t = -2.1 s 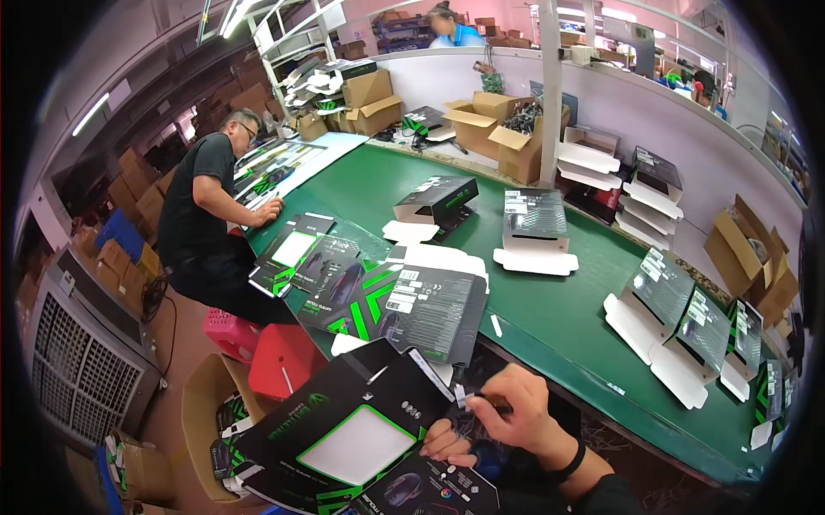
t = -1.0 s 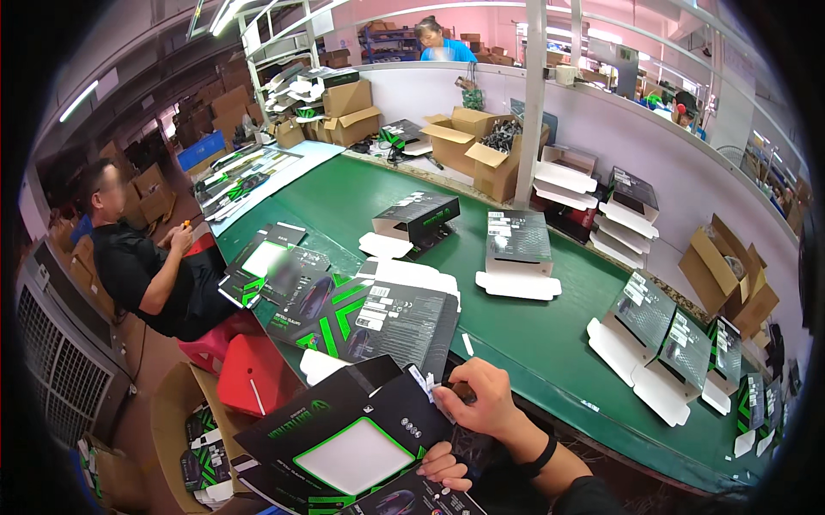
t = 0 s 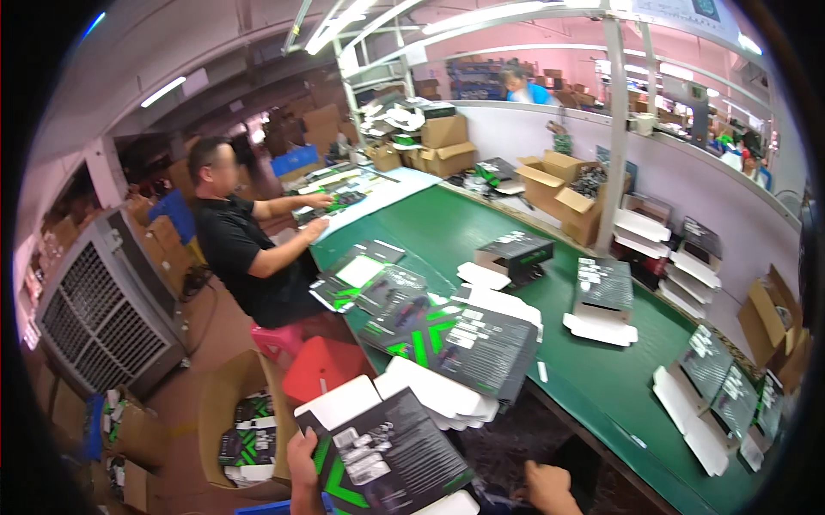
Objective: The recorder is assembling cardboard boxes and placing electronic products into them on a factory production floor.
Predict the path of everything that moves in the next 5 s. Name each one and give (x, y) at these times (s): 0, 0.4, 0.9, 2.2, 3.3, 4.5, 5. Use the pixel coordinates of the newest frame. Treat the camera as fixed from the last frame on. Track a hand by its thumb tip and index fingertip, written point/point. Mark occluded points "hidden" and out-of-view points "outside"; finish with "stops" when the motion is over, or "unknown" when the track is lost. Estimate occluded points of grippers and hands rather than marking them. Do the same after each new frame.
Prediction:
black and green mouse box: (387, 451) (478, 482) (513, 452) (496, 452) (497, 487) outside outside
small snipping tool: hidden hidden hidden hidden hidden (536, 494) (551, 506)
left hand: (306, 433)/(319, 432) (451, 495)/(434, 489) (477, 495)/(457, 456) (464, 495)/(464, 480) (471, 486)/(470, 474) (458, 496)/(469, 499) (467, 508)/(474, 506)
right hand: (518, 480)/(530, 474) (503, 481)/(504, 466) (538, 476)/(545, 453) (534, 487)/(537, 459) (538, 487)/(540, 467) (512, 491)/(504, 489) (526, 505)/(518, 501)

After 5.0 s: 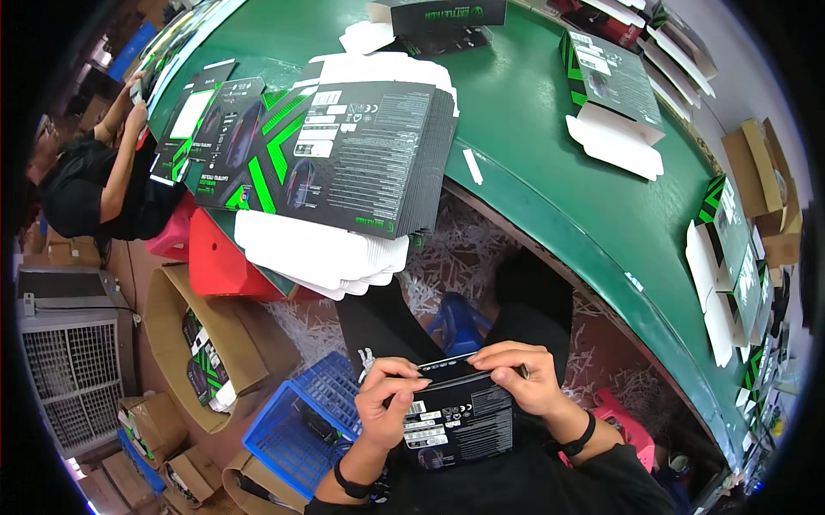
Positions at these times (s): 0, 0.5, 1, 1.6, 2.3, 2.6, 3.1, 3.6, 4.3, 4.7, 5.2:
black and green mouse box: (458, 415) (452, 408) (588, 355) (725, 197) stops
black and green mouse box: (338, 154) (338, 154) (338, 154) (338, 154) (307, 134) (292, 278) (421, 416) (395, 482) (347, 408) (325, 431) (329, 425)
small snipping tool: (523, 371) (512, 361) (566, 336) (641, 293) (601, 323) (575, 340) hidden hidden hidden hidden hidden
left hand: (414, 391)/(424, 382) (420, 388)/(420, 382) (354, 403)/(342, 365) (289, 182)/(237, 150) (302, 93)/(246, 75) (260, 269)/(214, 262) (391, 415)/(376, 379) (402, 457)/(396, 441) (270, 412)/(271, 397) (348, 391)/(351, 394) (384, 388)/(385, 390)
right hand: (490, 372)/(479, 364) (483, 383)/(485, 333) (625, 385)/(626, 327) (628, 275)/(655, 251) (553, 332)/(568, 325) (524, 343)/(545, 326) (512, 380)/(542, 362) (407, 454)/(409, 461) (415, 404)/(433, 396) (347, 382)/(358, 376) (311, 347)/(319, 342)

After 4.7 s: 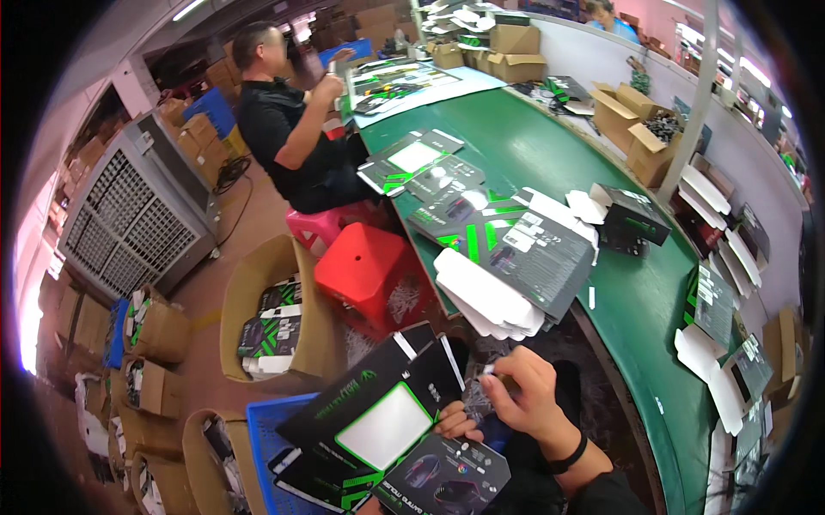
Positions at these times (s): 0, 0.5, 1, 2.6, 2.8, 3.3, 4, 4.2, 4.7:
black and green mouse box: (387, 431) (413, 421) (427, 422) (356, 427) (418, 412) (469, 428) (471, 358) (458, 335) (453, 396)
left hand: (437, 408)/(436, 412) (463, 421)/(462, 423) (471, 418)/(468, 421) (371, 405)/(372, 408) (340, 376)/(353, 365) (457, 409)/(444, 396) (441, 438)/(408, 412) (412, 415)/(405, 394) (415, 429)/(411, 413)
right hand: (489, 377)/(502, 375) (480, 345)/(498, 340) (478, 365)/(502, 366) (472, 401)/(485, 401) (515, 407)/(520, 392) (472, 423)/(490, 407) (443, 415)/(453, 407) (472, 378)/(486, 371) (474, 412)/(467, 402)

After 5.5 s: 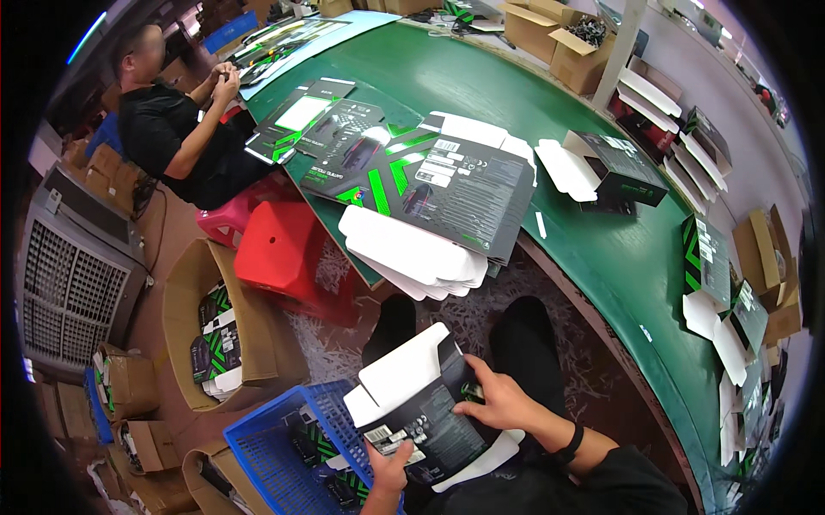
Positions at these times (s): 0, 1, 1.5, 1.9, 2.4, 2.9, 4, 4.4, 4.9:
black and green mouse box: (425, 412) (449, 429) (457, 430) (461, 432) (465, 430) (463, 429) (466, 429) (464, 433) (539, 352)
small snipping tool: (473, 391) (483, 384) (491, 383) (495, 379) (500, 377) (496, 374) (501, 389) (550, 380) (627, 359)
left hand: (408, 440)/(377, 411) (403, 413)/(385, 399) (415, 410)/(407, 404) (415, 410)/(420, 401) (424, 419)/(427, 407) (421, 418)/(425, 410) (421, 423)/(425, 415) (407, 427)/(403, 419) (378, 435)/(380, 395)
right hand: (452, 410)/(464, 352) (463, 388)/(467, 371) (463, 388)/(459, 378) (469, 383)/(461, 377) (479, 380)/(466, 381) (471, 377)/(461, 381) (476, 400)/(469, 390) (468, 392)/(460, 374) (608, 385)/(614, 338)

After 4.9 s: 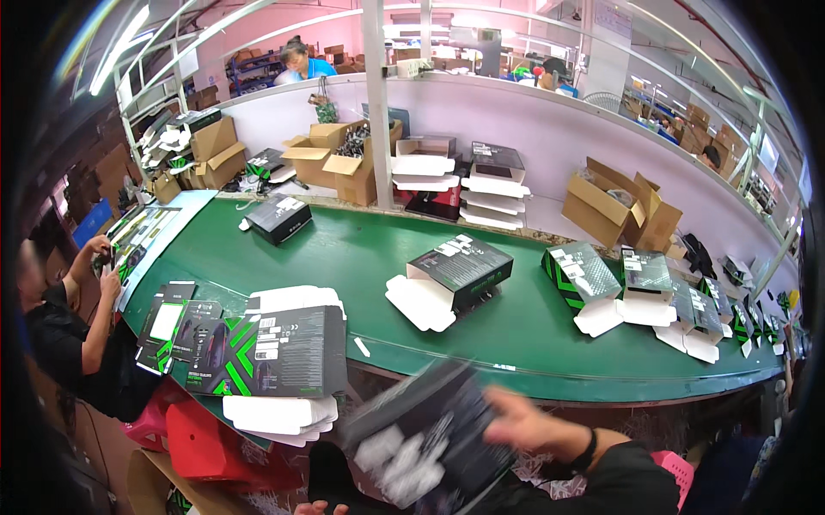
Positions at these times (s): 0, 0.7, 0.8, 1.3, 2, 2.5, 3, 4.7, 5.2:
black and green mouse box: (419, 438) (586, 303) stops
black and green mouse box: (273, 351) (273, 351) (273, 351) (277, 371) (262, 372) outside outside outside outside
small snipping tool: (485, 403) (552, 311) (519, 347) (503, 402) (500, 416) (454, 497) hidden (291, 477) (297, 465)
left hand: outside (278, 433)/(244, 419) (268, 398)/(228, 377) (280, 365)/(232, 345) (243, 365)/(208, 346) outside/(221, 507) outside outside (343, 507)/(342, 511)
right hand: (484, 430)/(475, 391) (539, 307)/(549, 280) (503, 344)/(512, 323) (489, 391)/(490, 386) (487, 411)/(493, 406) (436, 510)/(441, 494) outside (271, 485)/(276, 475) (279, 477)/(285, 458)

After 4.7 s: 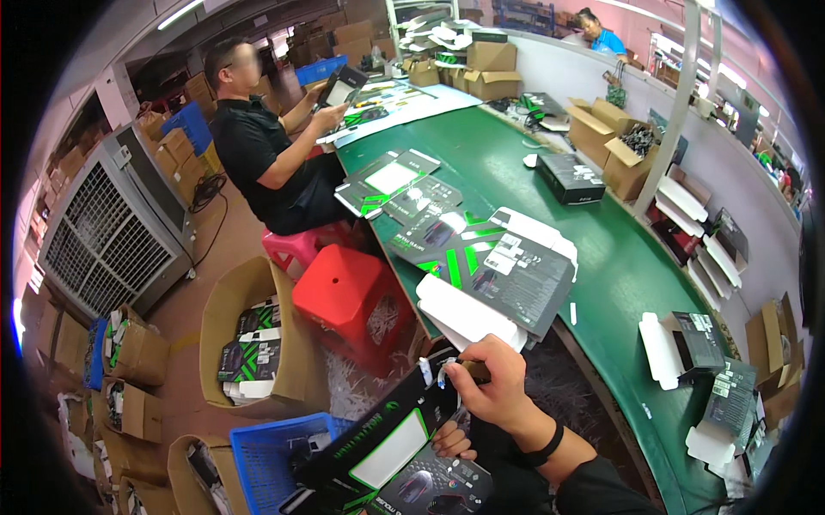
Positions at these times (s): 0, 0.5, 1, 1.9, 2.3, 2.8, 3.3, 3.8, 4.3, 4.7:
black and green mouse box: (387, 451) (405, 447) (399, 442) (386, 450) (383, 444) (384, 440) (314, 429) (421, 412) (454, 426) (464, 424)
left hand: (438, 427)/(431, 431) (456, 419)/(450, 422) (461, 432)/(455, 434) (442, 433)/(435, 436) (442, 433)/(435, 435) (427, 423)/(423, 429) (357, 403)/(357, 410) (354, 397)/(359, 382) (426, 413)/(426, 411) (363, 427)/(346, 404)
right hand: (448, 366)/(464, 361) (455, 363)/(482, 352) (441, 387)/(472, 388) (463, 372)/(473, 367) (463, 370)/(473, 365) (456, 378)/(467, 367) (438, 403)/(453, 402) (486, 391)/(490, 384) (454, 426)/(467, 407) (469, 416)/(494, 408)

